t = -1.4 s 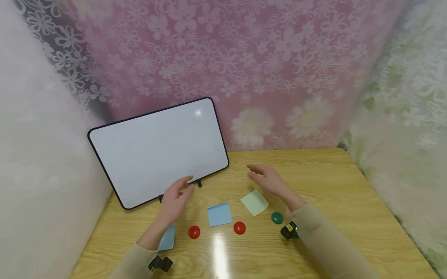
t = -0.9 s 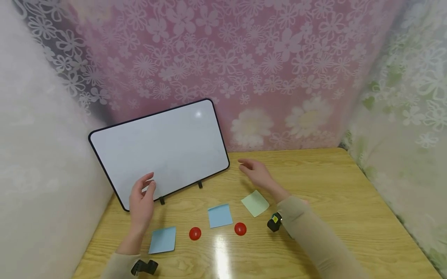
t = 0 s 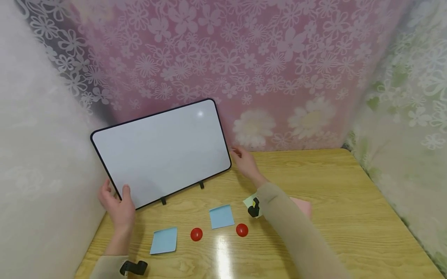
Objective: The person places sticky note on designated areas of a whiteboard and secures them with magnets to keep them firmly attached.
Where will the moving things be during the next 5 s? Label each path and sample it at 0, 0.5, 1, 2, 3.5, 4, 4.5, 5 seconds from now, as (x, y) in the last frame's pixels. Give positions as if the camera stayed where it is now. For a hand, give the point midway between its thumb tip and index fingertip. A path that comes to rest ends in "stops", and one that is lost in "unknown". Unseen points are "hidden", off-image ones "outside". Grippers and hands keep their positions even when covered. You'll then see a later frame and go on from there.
black-framed whiteboard: (164, 153) (165, 154) (165, 154) (166, 154) (169, 153) (172, 152) (177, 152) (184, 150)
left hand: (122, 181) (122, 187) (124, 189) (125, 191) (127, 188) (130, 186) (135, 184) (141, 181)
right hand: (236, 149) (233, 148) (232, 149) (232, 151) (236, 154) (239, 155) (243, 155) (249, 156)

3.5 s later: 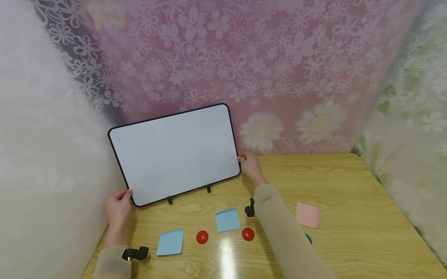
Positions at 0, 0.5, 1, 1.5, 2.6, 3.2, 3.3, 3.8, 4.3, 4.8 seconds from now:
black-framed whiteboard: (176, 155) (179, 154) (184, 154) (191, 152) (212, 149) (223, 147) (224, 147) (231, 148) stops
left hand: (135, 189) (138, 187) (142, 185) (148, 182) (168, 173) (177, 170) (179, 170) (186, 170) stops
right hand: (242, 157) (245, 158) (249, 159) (256, 160) (276, 162) (286, 162) (288, 162) (295, 164) stops

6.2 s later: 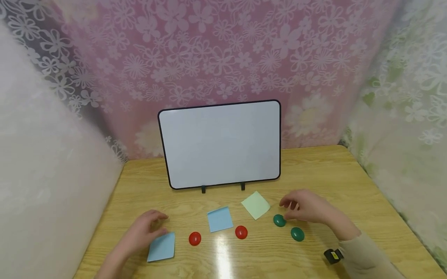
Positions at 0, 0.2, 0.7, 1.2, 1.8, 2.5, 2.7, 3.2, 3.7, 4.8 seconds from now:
left hand: (174, 224) (174, 226) (172, 231) (170, 231) (168, 235) (163, 236) stops
right hand: (286, 211) (288, 220) (295, 231) (299, 234) (300, 236) stops

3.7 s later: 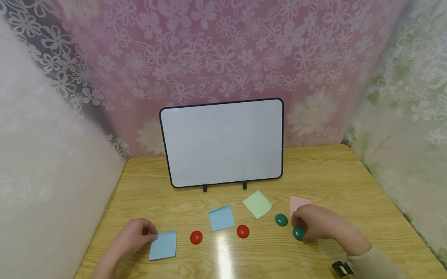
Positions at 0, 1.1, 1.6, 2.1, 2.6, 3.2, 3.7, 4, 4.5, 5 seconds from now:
blue sticky note: (163, 246) (163, 246) (165, 242) (165, 240) (164, 238) (169, 229) (170, 222) (172, 218) (178, 212) (183, 205)
round green magnet: (299, 233) (300, 233) (299, 233) (298, 232) (296, 231) (293, 226) (285, 219) (281, 214) (275, 207) (267, 200)
left hand: (163, 236) (162, 236) (162, 234) (163, 230) (163, 226) (166, 217) (167, 210) (169, 206) (173, 200) (179, 195)
right hand: (304, 235) (305, 235) (304, 234) (302, 234) (300, 233) (295, 227) (289, 219) (284, 213) (279, 208) (272, 202)

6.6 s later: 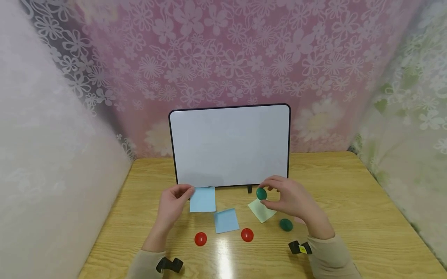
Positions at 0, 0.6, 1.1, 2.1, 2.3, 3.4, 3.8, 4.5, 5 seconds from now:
blue sticky note: (203, 199) (206, 193) (209, 188) (210, 175) (209, 172) (202, 156) (201, 153) (198, 149) (198, 146)
round green magnet: (261, 194) (249, 187) (238, 180) (224, 168) (222, 166) (207, 151) (205, 147) (201, 143) (201, 139)
left hand: (199, 189) (202, 181) (206, 177) (205, 166) (205, 162) (200, 146) (200, 142) (196, 137) (197, 136)
right hand: (265, 196) (253, 190) (242, 183) (229, 169) (226, 166) (212, 151) (210, 148) (206, 143) (206, 139)

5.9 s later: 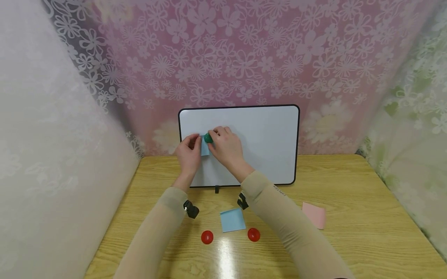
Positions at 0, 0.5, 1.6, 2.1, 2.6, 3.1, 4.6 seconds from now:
left hand: (205, 135) (205, 135) (202, 137) (202, 143) (215, 162) (227, 186) (230, 210)
right hand: (214, 138) (214, 137) (215, 137) (224, 145) (236, 159) (249, 177) (277, 199)

